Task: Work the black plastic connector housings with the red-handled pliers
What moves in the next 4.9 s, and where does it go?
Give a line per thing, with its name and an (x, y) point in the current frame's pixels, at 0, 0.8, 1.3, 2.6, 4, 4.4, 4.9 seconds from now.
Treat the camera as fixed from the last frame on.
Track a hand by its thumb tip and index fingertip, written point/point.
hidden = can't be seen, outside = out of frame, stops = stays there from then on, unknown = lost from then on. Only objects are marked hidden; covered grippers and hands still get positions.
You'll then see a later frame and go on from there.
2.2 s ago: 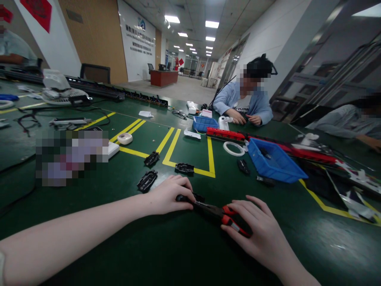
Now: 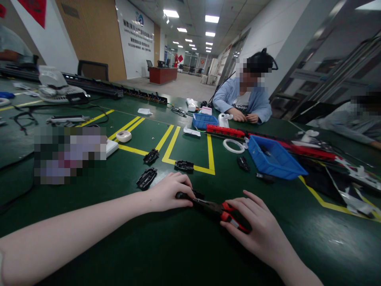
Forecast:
red-handled pliers: (226, 211) (225, 213) (223, 213) (229, 214) (240, 224) (240, 225) (242, 228)
black plastic connector housing: (190, 195) (190, 196) (190, 196) (191, 197) (207, 205) stops
left hand: (191, 205)/(195, 200) (191, 206)/(194, 201) (191, 206)/(195, 201) (191, 202)/(196, 202) (203, 206)/(210, 210) (202, 207)/(209, 210) (201, 210)/(210, 212)
right hand: (226, 219)/(224, 204) (226, 221)/(224, 206) (224, 222)/(222, 207) (241, 219)/(233, 201) (245, 229)/(240, 209) (243, 230)/(239, 211) (236, 234)/(240, 217)

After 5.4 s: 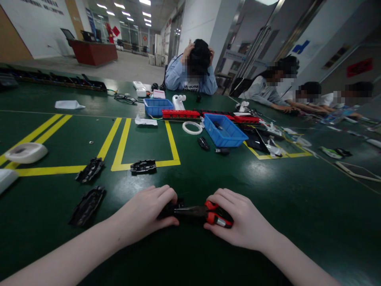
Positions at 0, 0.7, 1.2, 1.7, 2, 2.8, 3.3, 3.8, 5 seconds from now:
red-handled pliers: (210, 213) (214, 224) (219, 254) (215, 224) (210, 211) (210, 216) (207, 217) (208, 213) (206, 213)
black plastic connector housing: (171, 209) (170, 216) (171, 232) (166, 215) (165, 206) (169, 218) stops
left hand: (174, 219)/(173, 205) (180, 232)/(176, 210) (181, 253)/(179, 228) (178, 223)/(177, 209) (177, 211)/(176, 200) (178, 225)/(181, 210) (179, 227)/(181, 212) stops
right hand: (207, 223)/(208, 205) (211, 236)/(212, 218) (214, 266)/(216, 244) (212, 238)/(212, 215) (207, 224)/(206, 201) (217, 215)/(208, 210) (214, 216)/(207, 212) (214, 215)/(206, 208) (209, 213)/(202, 208)

